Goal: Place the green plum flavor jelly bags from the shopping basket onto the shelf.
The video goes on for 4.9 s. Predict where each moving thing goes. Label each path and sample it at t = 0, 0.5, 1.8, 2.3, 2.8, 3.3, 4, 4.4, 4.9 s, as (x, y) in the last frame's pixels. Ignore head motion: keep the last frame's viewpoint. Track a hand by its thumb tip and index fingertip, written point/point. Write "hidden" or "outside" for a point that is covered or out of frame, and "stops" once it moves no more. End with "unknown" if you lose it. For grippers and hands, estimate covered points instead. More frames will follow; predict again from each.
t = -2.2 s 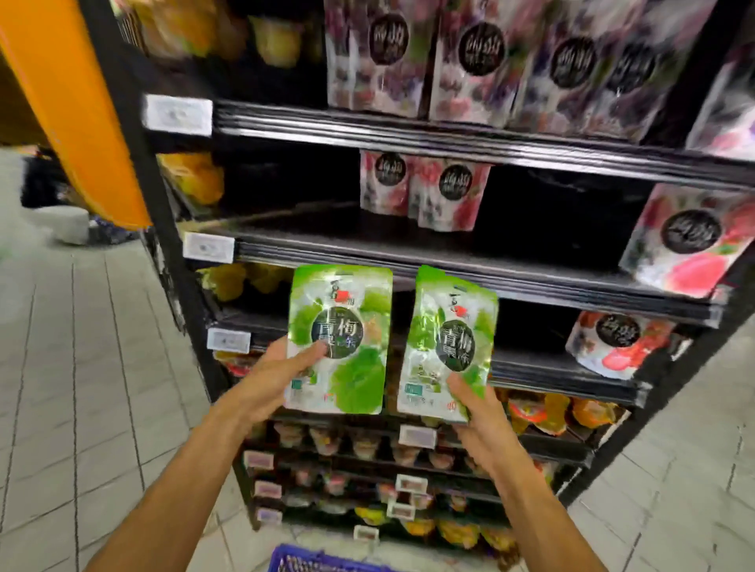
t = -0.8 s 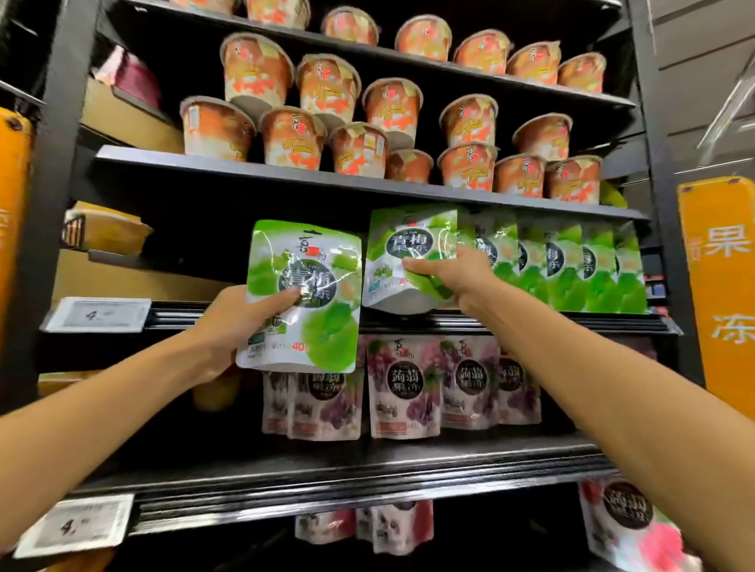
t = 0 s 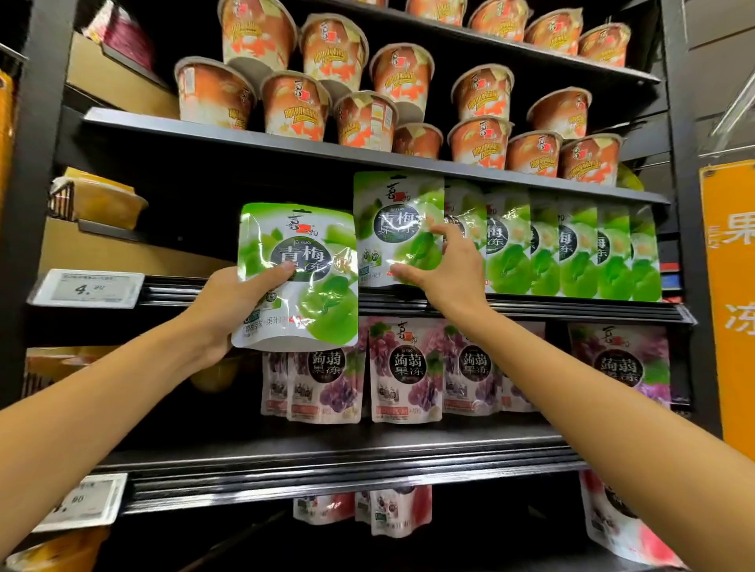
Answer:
green plum jelly bag: (399, 230) (398, 229) (414, 228) stops
green plum jelly bag: (297, 277) (302, 268) (347, 225) (344, 212) stops
left hand: (294, 265)/(294, 279) (298, 258)/(297, 266) (354, 294)/(358, 274) (336, 317)/(351, 305) outside outside unknown
right hand: (390, 263)/(430, 228) (397, 262)/(428, 241) (385, 245)/(393, 238) (392, 266)/(398, 260) outside/(407, 569) outside unknown

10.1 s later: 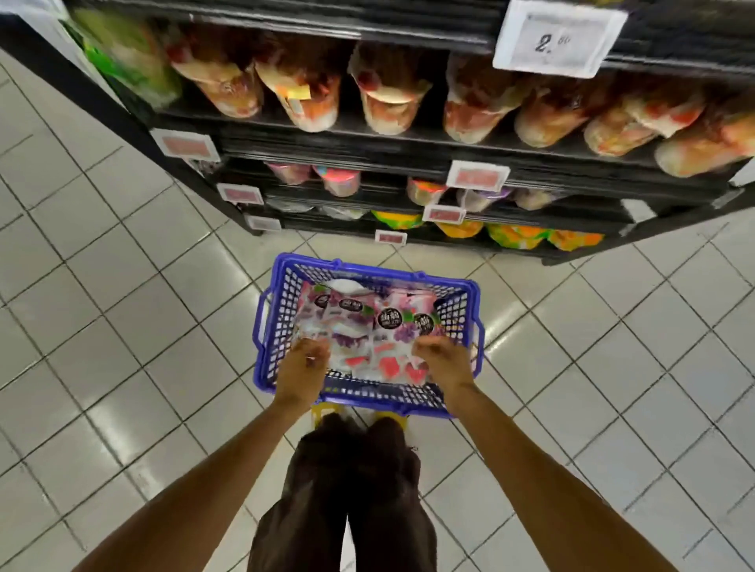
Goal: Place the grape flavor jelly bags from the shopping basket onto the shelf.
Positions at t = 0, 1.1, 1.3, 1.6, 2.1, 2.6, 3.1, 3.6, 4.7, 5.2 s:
pink grape jelly bag: (348, 321) (327, 316) (316, 324) (320, 335) (330, 341) (330, 347) (336, 290) hidden hidden hidden
pink grape jelly bag: (392, 326) (392, 326) (392, 326) (391, 324) (383, 325) (379, 332) (478, 277) hidden hidden hidden
left hand: (322, 359)/(331, 356) (311, 314)/(305, 327) (302, 336)/(294, 337) (313, 360)/(312, 349) (328, 361)/(331, 354) (325, 342)/(328, 345) (327, 281)/(315, 278) unknown
right hand: (417, 351)/(415, 349) (351, 334)/(342, 329) (362, 337)/(356, 332) (398, 341)/(405, 330) (385, 337)/(402, 325) (369, 355)/(377, 347) (432, 318)/(442, 309) unknown

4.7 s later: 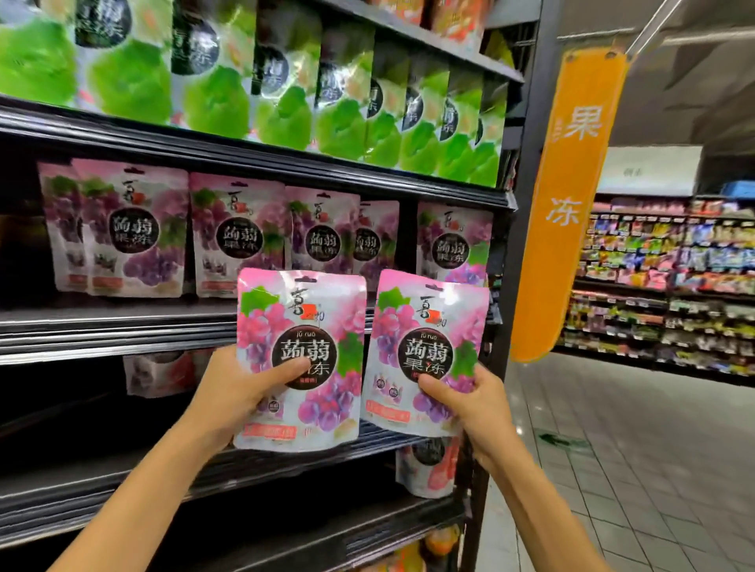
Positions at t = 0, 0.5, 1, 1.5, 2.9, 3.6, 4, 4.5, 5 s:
pink grape jelly bag: (300, 360) (347, 300) (355, 302) (369, 308) (386, 250) (394, 249) stops
pink grape jelly bag: (425, 354) (438, 264) (423, 252) (428, 251) (449, 253) stops
left hand: (303, 362)/(292, 366) (358, 298)/(349, 295) (372, 300)/(358, 296) (388, 308)/(373, 296) (402, 317)/(402, 291) (410, 312)/(407, 286) (417, 306)/(410, 283) (400, 343)/(406, 323) outside
right hand: (418, 382)/(429, 362) (433, 277)/(446, 272) (423, 268)/(452, 251) (436, 285)/(453, 275) (413, 274)/(422, 266) (446, 279)/(461, 271) (464, 284)/(470, 278) (438, 333)/(440, 323) outside

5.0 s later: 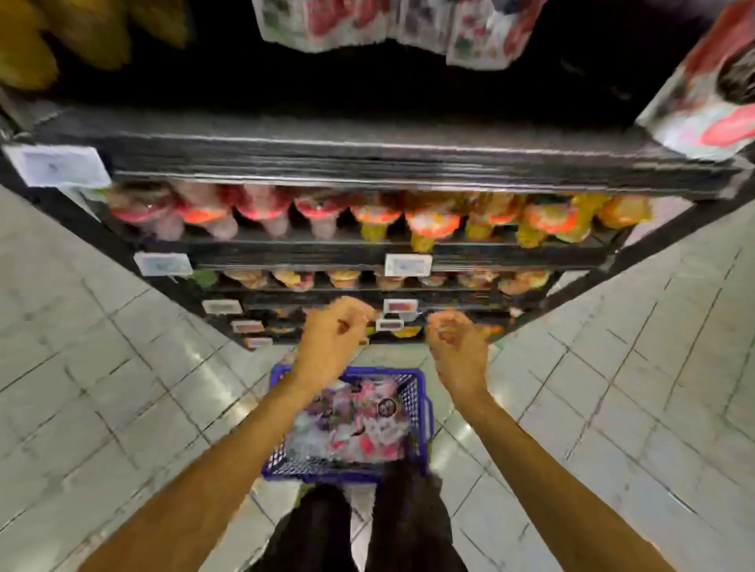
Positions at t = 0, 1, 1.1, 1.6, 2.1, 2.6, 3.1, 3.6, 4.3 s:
pink grape jelly bag: (387, 410) (380, 412) (379, 411) (370, 419) (384, 402) (422, 342) hidden hidden hidden
pink grape jelly bag: hidden (330, 417) (329, 415) (322, 407) (333, 400) (326, 345) (327, 175) outside hidden
left hand: (358, 319)/(373, 319) (306, 411)/(299, 414) (306, 411)/(296, 413) (319, 422)/(303, 409) (330, 425)/(328, 400) (319, 390)/(321, 367) (349, 222)/(336, 182) outside unknown
right hand: (434, 326)/(431, 335) (384, 413)/(401, 409) (383, 413)/(404, 406) (365, 425)/(382, 420) (378, 412)/(387, 407) (421, 358)/(432, 337) (536, 272)/(538, 228) unknown

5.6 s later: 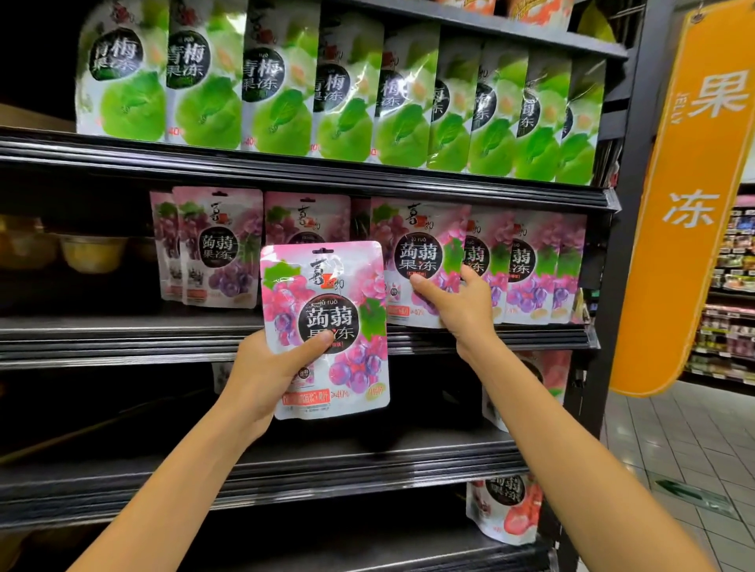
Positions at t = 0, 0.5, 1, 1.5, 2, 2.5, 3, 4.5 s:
pink grape jelly bag: (326, 329) (316, 325) (333, 310) (372, 258) (370, 260) (371, 259) (371, 259) hidden
left hand: (329, 339)/(325, 329) (320, 337)/(316, 325) (335, 319)/(329, 309) (347, 276)/(328, 241) (370, 333)/(375, 297) (375, 341)/(380, 300) (313, 423)/(330, 401) outside
right hand: (410, 278)/(429, 269) (422, 300)/(455, 275) (427, 290)/(449, 280) (385, 272)/(401, 265) (401, 286)/(420, 272) (413, 300)/(417, 286) (386, 395)/(379, 382) outside

